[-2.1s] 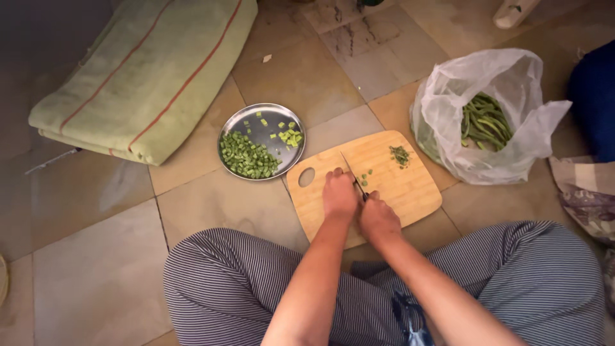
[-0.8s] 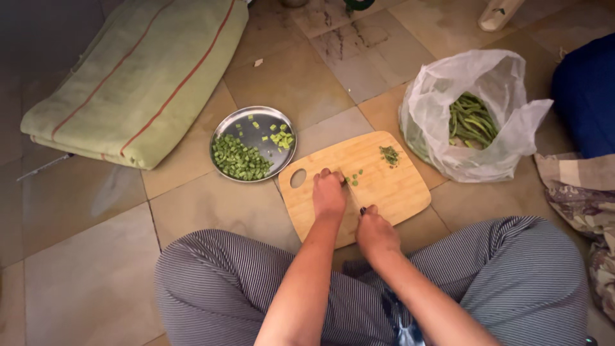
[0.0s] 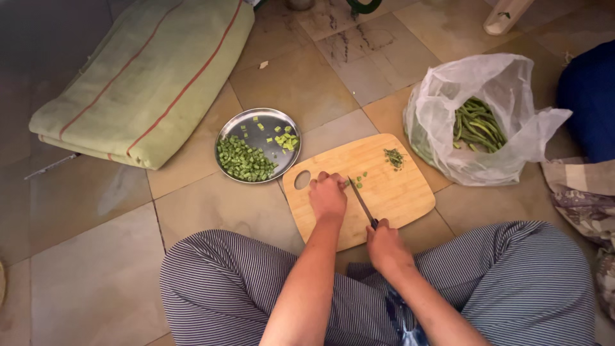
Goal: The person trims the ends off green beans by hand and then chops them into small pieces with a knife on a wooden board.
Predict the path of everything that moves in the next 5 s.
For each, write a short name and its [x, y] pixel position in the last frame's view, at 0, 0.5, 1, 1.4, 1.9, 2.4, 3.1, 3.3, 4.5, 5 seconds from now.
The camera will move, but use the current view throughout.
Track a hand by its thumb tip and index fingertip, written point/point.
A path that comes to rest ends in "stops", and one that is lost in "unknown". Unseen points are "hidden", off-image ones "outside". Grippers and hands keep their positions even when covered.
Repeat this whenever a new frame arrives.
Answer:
black-handled kitchen knife: [366, 210] [364, 207] [364, 209] [359, 211] [348, 190] [358, 206] [360, 209] [362, 218] [363, 213] [361, 213]
right hand: [368, 226]/[382, 232] [367, 225]/[381, 230] [366, 227]/[381, 234] [362, 228]/[376, 231] [352, 207]/[363, 207] [361, 224]/[373, 226] [363, 227]/[375, 229] [367, 235]/[380, 238] [366, 230]/[381, 237] [363, 229]/[376, 235]

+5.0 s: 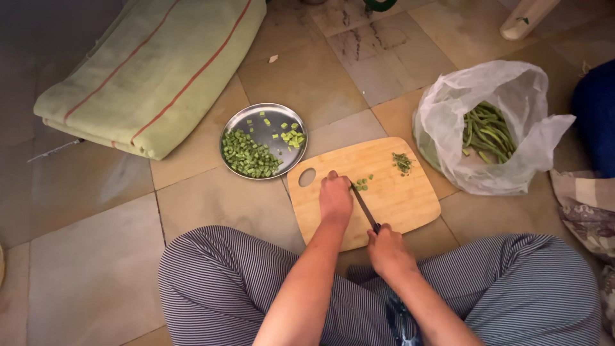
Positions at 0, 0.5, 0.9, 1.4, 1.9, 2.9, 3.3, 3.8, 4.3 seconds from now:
black-handled kitchen knife: [368, 214] [358, 193] [363, 211] [354, 189] [364, 211] [372, 212] [368, 215] [368, 215] [362, 208]
right hand: [369, 230]/[382, 237] [360, 211]/[372, 214] [366, 229]/[378, 232] [357, 205]/[368, 210] [368, 230]/[381, 234] [374, 231]/[389, 237] [371, 233]/[386, 240] [370, 233]/[385, 239] [365, 226]/[378, 230]

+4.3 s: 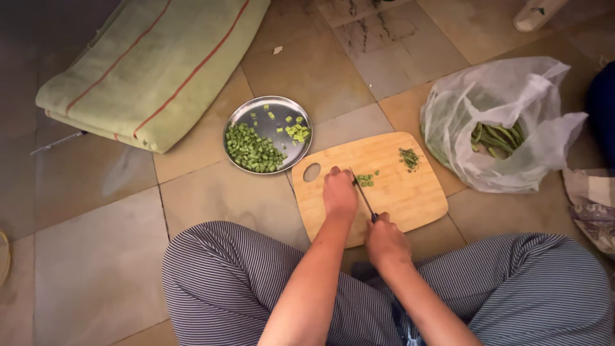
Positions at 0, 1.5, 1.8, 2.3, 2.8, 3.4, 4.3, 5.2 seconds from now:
black-handled kitchen knife: [367, 203] [373, 209] [374, 213] [381, 216] [377, 209] [374, 208] [367, 199] [368, 202]
right hand: [369, 222]/[383, 226] [375, 229]/[389, 232] [378, 232]/[390, 235] [383, 234]/[395, 237] [379, 227]/[392, 234] [376, 227]/[391, 234] [370, 218]/[384, 223] [370, 220]/[384, 225]

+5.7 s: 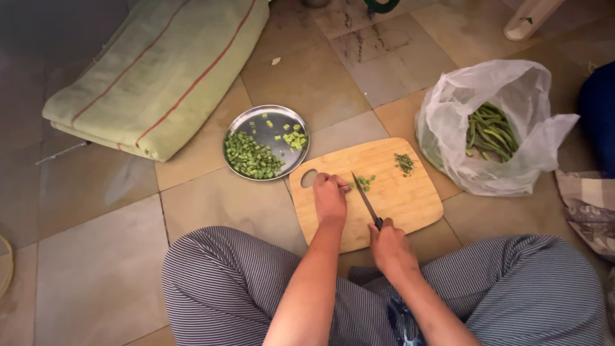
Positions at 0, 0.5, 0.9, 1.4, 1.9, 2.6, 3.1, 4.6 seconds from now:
black-handled kitchen knife: [370, 207] [366, 207] [361, 206] [360, 203] [357, 199] [364, 206] [369, 206] [354, 194]
right hand: [371, 224]/[386, 231] [367, 226]/[382, 232] [364, 226]/[378, 230] [360, 220]/[373, 222] [360, 217]/[372, 219] [365, 225]/[379, 230] [370, 225]/[385, 230] [357, 210]/[369, 213]

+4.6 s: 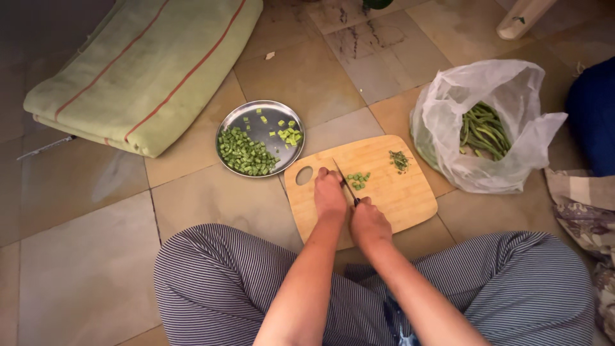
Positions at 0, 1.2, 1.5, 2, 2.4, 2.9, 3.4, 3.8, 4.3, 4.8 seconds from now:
black-handled kitchen knife: [351, 190] [352, 193] [355, 198] [359, 207] [361, 208] [363, 212] [367, 211] [362, 210] [358, 208] [346, 187]
right hand: [353, 207]/[365, 210] [354, 209]/[366, 211] [357, 216]/[368, 218] [363, 228]/[377, 231] [362, 226]/[376, 229] [366, 230]/[378, 233] [370, 228]/[383, 236] [364, 229]/[378, 235] [361, 227]/[376, 231] [348, 202]/[361, 205]

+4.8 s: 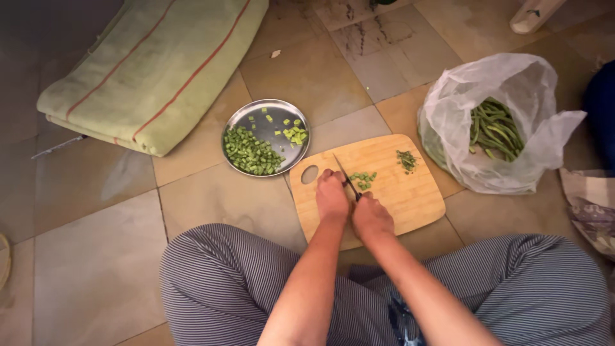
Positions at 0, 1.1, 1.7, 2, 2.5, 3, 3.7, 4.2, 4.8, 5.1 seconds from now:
black-handled kitchen knife: [352, 186] [362, 214] [366, 212] [374, 212] [368, 212] [364, 215] [361, 213] [361, 210] [356, 204] [364, 218]
left hand: [339, 184]/[342, 181] [339, 187]/[342, 182] [337, 183]/[337, 181] [339, 183]/[345, 179] [341, 186]/[341, 183] [338, 183]/[340, 183] [339, 185]/[338, 183] [336, 185]/[315, 175] stops
right hand: [354, 202]/[367, 205] [367, 231]/[379, 233] [370, 232]/[382, 234] [375, 227]/[389, 233] [370, 230]/[384, 237] [365, 232]/[380, 239] [363, 231]/[377, 235] [364, 230]/[378, 233] [359, 220]/[372, 224] [369, 238]/[382, 242]

